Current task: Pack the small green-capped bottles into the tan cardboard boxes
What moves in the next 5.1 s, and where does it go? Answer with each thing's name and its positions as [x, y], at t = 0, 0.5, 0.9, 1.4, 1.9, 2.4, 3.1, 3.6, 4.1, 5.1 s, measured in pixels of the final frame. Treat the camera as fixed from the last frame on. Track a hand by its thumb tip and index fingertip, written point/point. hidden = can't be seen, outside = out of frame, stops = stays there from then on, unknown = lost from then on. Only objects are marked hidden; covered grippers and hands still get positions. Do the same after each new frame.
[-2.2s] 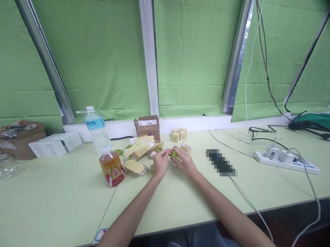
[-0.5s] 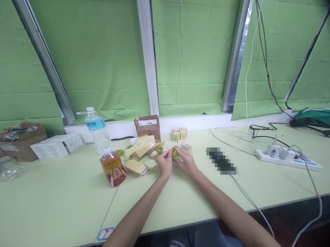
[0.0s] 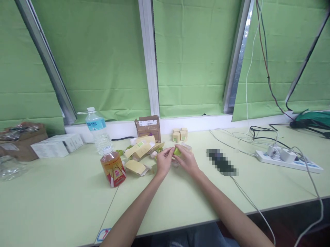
translucent green cap: [177, 152] [178, 152] [178, 152] [179, 152] [178, 153] [177, 153] [177, 154] [178, 148] [179, 151] [170, 157]
small yellow paper scrap: hidden [170, 159] [170, 159] [170, 159] hidden hidden hidden [170, 161] [169, 181] [169, 181]
left hand: [175, 148]/[175, 147] [174, 149]/[174, 149] [174, 149]/[174, 149] [175, 150]/[174, 152] [173, 150]/[174, 150] [173, 150]/[174, 150] [172, 152]/[174, 149] [170, 148]/[173, 149] [175, 149]/[174, 151] [169, 161]/[168, 160]
right hand: [174, 155]/[174, 145] [174, 156]/[173, 146] [173, 156]/[172, 146] [174, 156]/[173, 146] [171, 157]/[172, 146] [171, 158]/[171, 147] [171, 158]/[170, 147] [174, 153]/[175, 145] [173, 156]/[172, 146] [187, 147]/[193, 138]

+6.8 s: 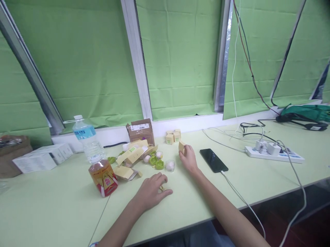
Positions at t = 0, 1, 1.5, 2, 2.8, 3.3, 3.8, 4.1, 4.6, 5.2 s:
small bottle with pale pink round top: [170, 166] [167, 160] [166, 158] hidden hidden hidden hidden hidden hidden hidden
small tan cardboard box: [182, 148] [178, 151] [177, 152] [176, 154] [174, 151] [164, 156] [169, 153] [169, 153] [169, 156] [168, 159]
small yellow paper scrap: [162, 189] [150, 172] stops
left hand: [169, 189]/[165, 185] [178, 165]/[174, 156] [166, 163]/[167, 163] [175, 162]/[170, 157] [171, 162]/[166, 156] [168, 156]/[161, 157] [171, 157]/[168, 150] [171, 160]/[168, 154] [171, 161]/[167, 153] [171, 163]/[164, 158]
right hand: [181, 151]/[181, 149] [180, 145]/[180, 146] [178, 148]/[179, 149] [178, 147]/[177, 150] [177, 148]/[181, 144] [172, 161]/[164, 148] [173, 158]/[169, 145] [173, 159]/[168, 146] [173, 161]/[167, 147] [174, 164]/[164, 151]

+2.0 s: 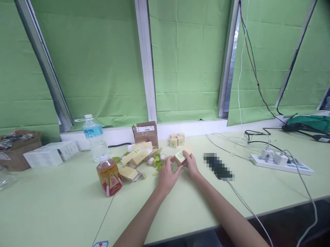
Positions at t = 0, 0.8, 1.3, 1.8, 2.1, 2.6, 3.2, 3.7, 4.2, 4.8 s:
small tan cardboard box: [181, 157] [179, 155] [170, 159] [175, 156] [175, 156] [174, 159] [173, 162] stops
left hand: [180, 166]/[174, 160] [176, 165]/[171, 159] [174, 159]/[166, 159] [177, 160]/[173, 152] [176, 163]/[173, 157] [176, 164]/[172, 156] [176, 167]/[169, 161] stops
right hand: [183, 151]/[182, 153] [182, 152]/[186, 148] [177, 164]/[170, 151] [178, 162]/[175, 148] [178, 163]/[174, 149] [178, 164]/[173, 150] [178, 167]/[169, 154] stops

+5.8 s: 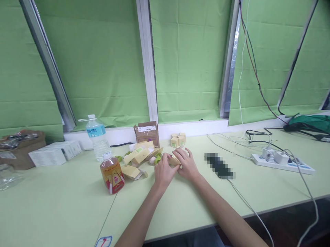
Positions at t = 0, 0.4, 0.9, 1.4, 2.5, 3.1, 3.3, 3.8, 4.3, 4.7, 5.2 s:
small tan cardboard box: [175, 161] [175, 160] [180, 157] [179, 160] [179, 162] [180, 164] [180, 165] [175, 161] [146, 143] [144, 147] [143, 156]
left hand: [177, 164]/[171, 159] [176, 163]/[171, 159] [180, 161]/[179, 166] [179, 163]/[173, 159] [179, 163]/[178, 161] [183, 172]/[181, 157] [178, 165]/[184, 165] [173, 161]/[177, 159] [146, 154]/[150, 143] [154, 153]/[151, 144] [181, 175]/[185, 169]
right hand: [179, 165]/[172, 153] [179, 163]/[174, 151] [183, 159]/[180, 149] [181, 159]/[178, 153] [179, 159]/[175, 153] [179, 160]/[175, 154] [178, 161]/[173, 156] [180, 158]/[176, 158] [183, 155]/[182, 144] [180, 155]/[179, 147] [174, 144]/[173, 139]

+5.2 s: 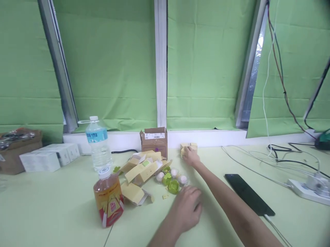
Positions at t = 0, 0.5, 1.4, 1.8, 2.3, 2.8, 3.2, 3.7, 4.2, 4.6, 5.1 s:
small tan cardboard box: [185, 152] [191, 167] [197, 187] [201, 187] [201, 191] [199, 191] [202, 187] [203, 189] [202, 189] [203, 188] [199, 193]
left hand: [201, 203]/[205, 194] [188, 185]/[189, 178] [203, 196]/[196, 176] [202, 190]/[196, 177] [200, 190]/[196, 180] [191, 192]/[195, 182] [190, 186]/[196, 185] [192, 191]/[196, 194] [193, 188]/[194, 182] [196, 189]/[197, 187] [189, 190]/[192, 190]
right hand: [185, 155]/[184, 148] [190, 169]/[191, 162] [197, 196]/[194, 172] [198, 192]/[196, 179] [194, 195]/[194, 184] [194, 195]/[192, 185] [196, 191]/[196, 178] [197, 191]/[196, 179] [198, 191]/[195, 179] [198, 191]/[196, 178] [196, 195]/[191, 182]

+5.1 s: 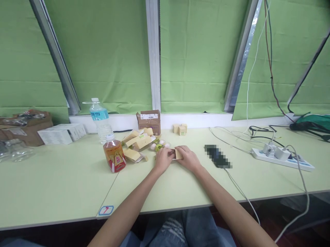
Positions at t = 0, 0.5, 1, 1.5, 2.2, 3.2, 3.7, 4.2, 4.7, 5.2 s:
small tan cardboard box: [178, 154] [187, 147] [193, 147] stops
small bottle with pale pink round top: hidden [167, 147] [166, 147] [168, 149] [173, 152] [176, 152] [176, 150] [178, 147] [177, 149] hidden
left hand: [173, 155]/[175, 155] [169, 147]/[169, 148] [168, 144]/[168, 147] [171, 144]/[169, 147] [178, 149]/[178, 145] [177, 150]/[177, 154] [175, 146]/[175, 148] [170, 141]/[168, 143] [169, 140]/[167, 143] [174, 143]/[174, 150]
right hand: [177, 158]/[174, 149] [190, 152]/[187, 142] [186, 153]/[181, 141] [172, 155]/[172, 144] [177, 152]/[174, 144] [174, 154]/[171, 147] [175, 152]/[173, 146] [177, 149]/[177, 141] [178, 152]/[174, 143] [173, 154]/[173, 143]

